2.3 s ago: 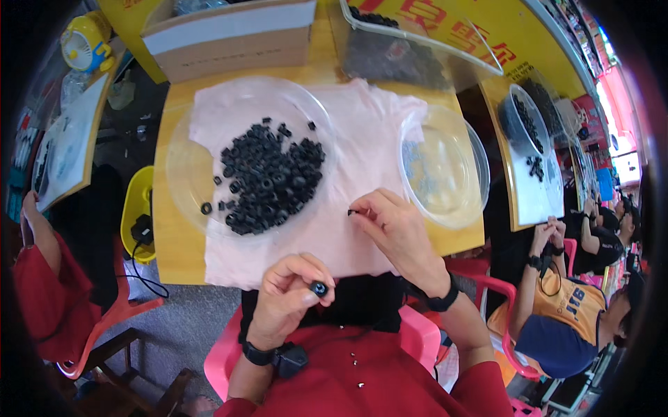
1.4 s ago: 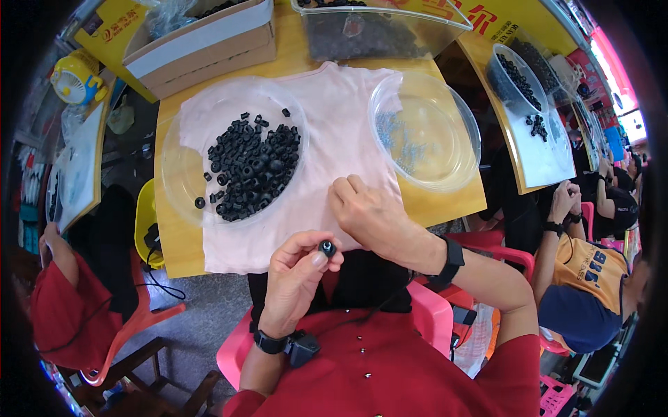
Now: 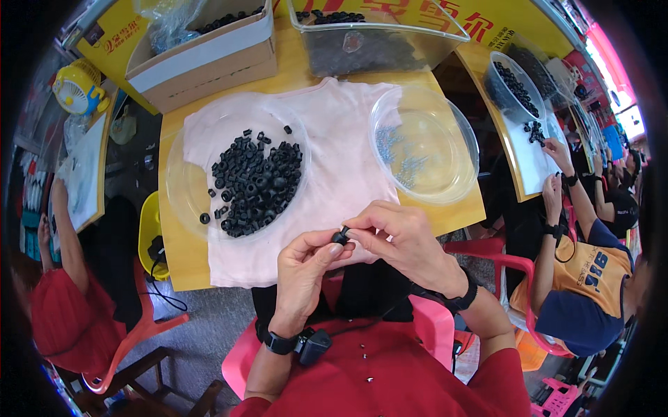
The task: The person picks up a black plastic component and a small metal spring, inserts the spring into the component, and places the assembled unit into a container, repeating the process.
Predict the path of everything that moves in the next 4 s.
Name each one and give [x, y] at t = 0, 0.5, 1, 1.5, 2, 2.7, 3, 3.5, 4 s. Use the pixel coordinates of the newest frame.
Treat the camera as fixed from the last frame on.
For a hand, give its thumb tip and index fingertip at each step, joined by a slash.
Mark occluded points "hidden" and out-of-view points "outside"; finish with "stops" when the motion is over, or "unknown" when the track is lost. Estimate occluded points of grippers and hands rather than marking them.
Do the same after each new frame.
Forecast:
black plastic cap: [339, 239] [340, 232] [337, 231] [340, 232] [336, 226] [387, 63] hidden hidden hidden
black plastic cap: hidden hidden hidden hidden hidden hidden hidden [236, 206] [308, 225]
left hand: [333, 245]/[338, 233] [337, 240]/[338, 229] [330, 238]/[332, 226] [333, 238]/[336, 227] [328, 235]/[330, 222] [250, 215]/[251, 199] [248, 198]/[244, 188] [251, 196]/[244, 189] [300, 236]/[300, 215]
right hand: [355, 235]/[355, 228] [353, 229]/[354, 222] [358, 224]/[361, 217] [355, 230]/[358, 222] [348, 237]/[345, 220] [386, 81]/[402, 68] [382, 17]/[398, 19] [429, 132]/[430, 132] [434, 161]/[437, 160]

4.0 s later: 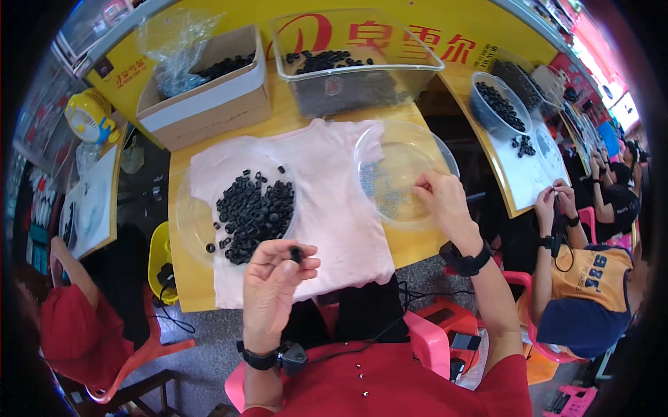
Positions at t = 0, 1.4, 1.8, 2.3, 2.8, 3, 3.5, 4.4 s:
black plastic cap: [296, 253] [314, 267] [297, 260] [316, 267] [314, 263] [309, 259] [323, 257] [335, 270]
small black plastic insert: [281, 169] [281, 169] [281, 169] [279, 169] [278, 170] [278, 170] [329, 242] [352, 257]
left hand: [290, 263]/[289, 245] [307, 275]/[307, 261] [289, 266]/[292, 254] [309, 272]/[312, 257] [307, 269]/[313, 254] [302, 264]/[308, 252] [316, 264]/[319, 250] [330, 276]/[333, 259]
right hand: [418, 189]/[421, 187] [329, 267]/[326, 259] [319, 276]/[311, 260] [290, 171]/[289, 168] [288, 174]/[283, 169] [283, 173]/[282, 165] [339, 248]/[339, 239] [362, 263]/[359, 254]

